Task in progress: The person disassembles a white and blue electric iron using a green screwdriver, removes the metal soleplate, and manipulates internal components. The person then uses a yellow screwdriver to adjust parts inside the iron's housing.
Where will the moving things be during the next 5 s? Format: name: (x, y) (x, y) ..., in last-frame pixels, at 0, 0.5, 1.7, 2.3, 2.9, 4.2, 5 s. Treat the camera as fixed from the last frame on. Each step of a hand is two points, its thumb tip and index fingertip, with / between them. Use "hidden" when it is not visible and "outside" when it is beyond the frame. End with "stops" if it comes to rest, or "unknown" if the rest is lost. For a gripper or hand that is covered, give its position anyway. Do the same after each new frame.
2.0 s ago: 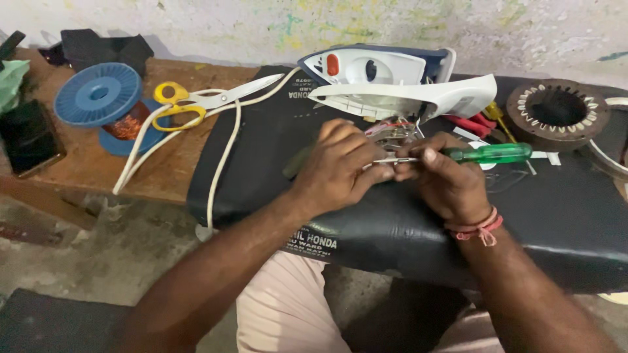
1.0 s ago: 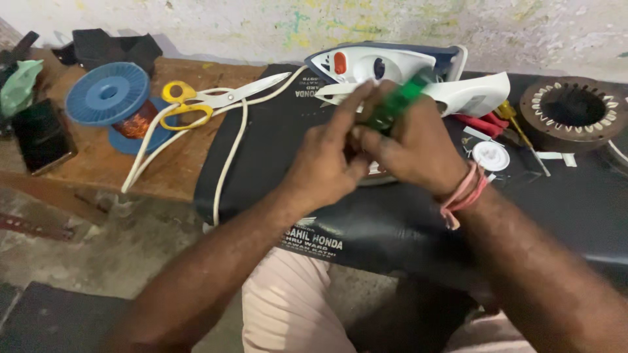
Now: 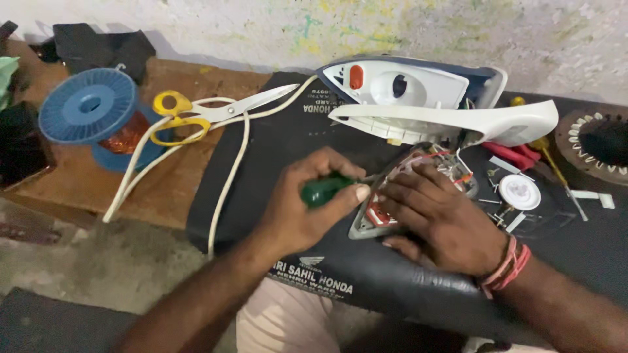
green-handled screwdriver: (339, 186) (328, 202) (325, 208) (357, 185) (343, 202) (374, 183) (333, 210)
metal iron soleplate with red sealant: (407, 191) (406, 187) (425, 215) (415, 208) (425, 210) stops
left hand: (360, 194)/(351, 179) (343, 211)/(343, 194) (337, 219)/(341, 206) (372, 193)/(371, 181) (352, 211)/(352, 201) (382, 190)/(384, 179) (350, 217)/(352, 205)
right hand: (386, 242)/(380, 202) (388, 242)/(391, 207) (391, 252)/(409, 231) (392, 252)/(400, 227) (392, 254)/(405, 229) stops

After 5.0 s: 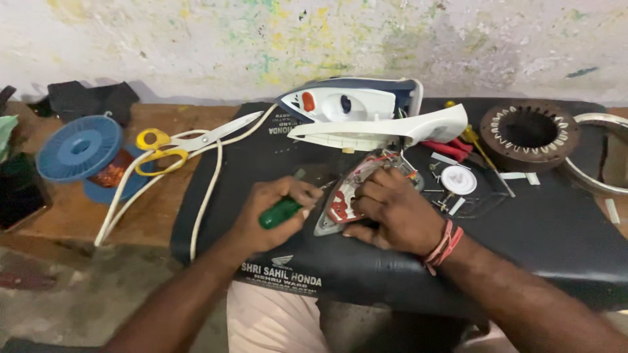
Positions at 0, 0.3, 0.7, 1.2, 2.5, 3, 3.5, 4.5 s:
green-handled screwdriver: (292, 204) (293, 186) (381, 241) (442, 209) (587, 144) (601, 183) stops
yellow-handled screwdriver: (480, 149) (480, 149) (480, 149) (480, 149) (480, 149) (482, 154) (595, 85) (457, 150)
small brass wire terminal: (348, 150) (348, 150) (348, 150) hidden (345, 151) (352, 159) (353, 153) (346, 138)
left hand: (310, 210)/(310, 199) (313, 187)/(311, 178) (376, 250)/(397, 223) (344, 162)/(354, 152) (343, 158)/(354, 152) (350, 166)/(354, 153) (350, 161)/(359, 144) (336, 143)/(342, 133)
right hand: (351, 238)/(360, 212) (351, 234)/(361, 207) (374, 210)/(376, 181) (403, 168)/(406, 162) (593, 151)/(608, 140) (495, 172)/(498, 163) (579, 144)/(579, 129) (381, 155)/(384, 148)

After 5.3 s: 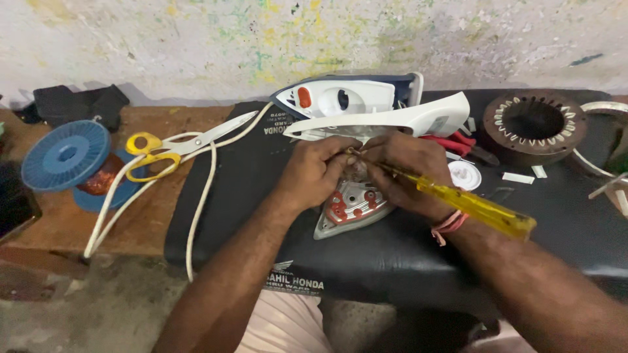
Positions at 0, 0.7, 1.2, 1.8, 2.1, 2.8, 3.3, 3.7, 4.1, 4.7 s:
yellow-handled screwdriver: (432, 189) (414, 204) (418, 193) (448, 138) (432, 163) (417, 190) (428, 177) (478, 112) (562, 136) (559, 136)
small brass wire terminal: (350, 151) (349, 156) (350, 152) (351, 151) (351, 155) (348, 147) (351, 145) (350, 143) (331, 163) hidden
left hand: (346, 158)/(355, 146) (344, 156)/(349, 145) (344, 155)/(346, 146) (346, 152)/(346, 146) (347, 154)/(346, 148) (347, 150)/(347, 143) (346, 149)/(346, 141) (349, 147)/(347, 138) (338, 167)/(336, 162) (390, 165)/(383, 159)
right hand: (364, 170)/(368, 160) (362, 174)/(362, 167) (362, 170)/(362, 161) (365, 151)/(366, 146) (366, 160)/(368, 155) (364, 166)/(362, 155) (364, 161)/(363, 151) (402, 120)/(397, 128) (482, 96)/(472, 102) (482, 96)/(474, 95)

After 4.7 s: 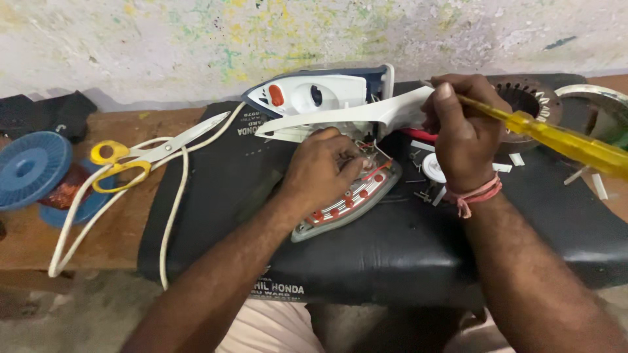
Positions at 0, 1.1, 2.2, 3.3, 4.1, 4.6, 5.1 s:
yellow-handled screwdriver: (525, 125) (516, 125) (511, 126) (508, 130) (503, 131) (583, 145) (491, 118)
left hand: (361, 163)/(353, 157) (370, 150)/(354, 145) (362, 164)/(349, 159) (371, 156)/(360, 146) (361, 158)/(350, 156) (353, 157)/(347, 156) (351, 153)/(348, 149)
right hand: (443, 88)/(437, 88) (439, 87)/(433, 86) (434, 87)/(427, 90) (434, 90)/(429, 87) (432, 90)/(426, 91) (508, 98)/(490, 109) (463, 164)/(474, 185)

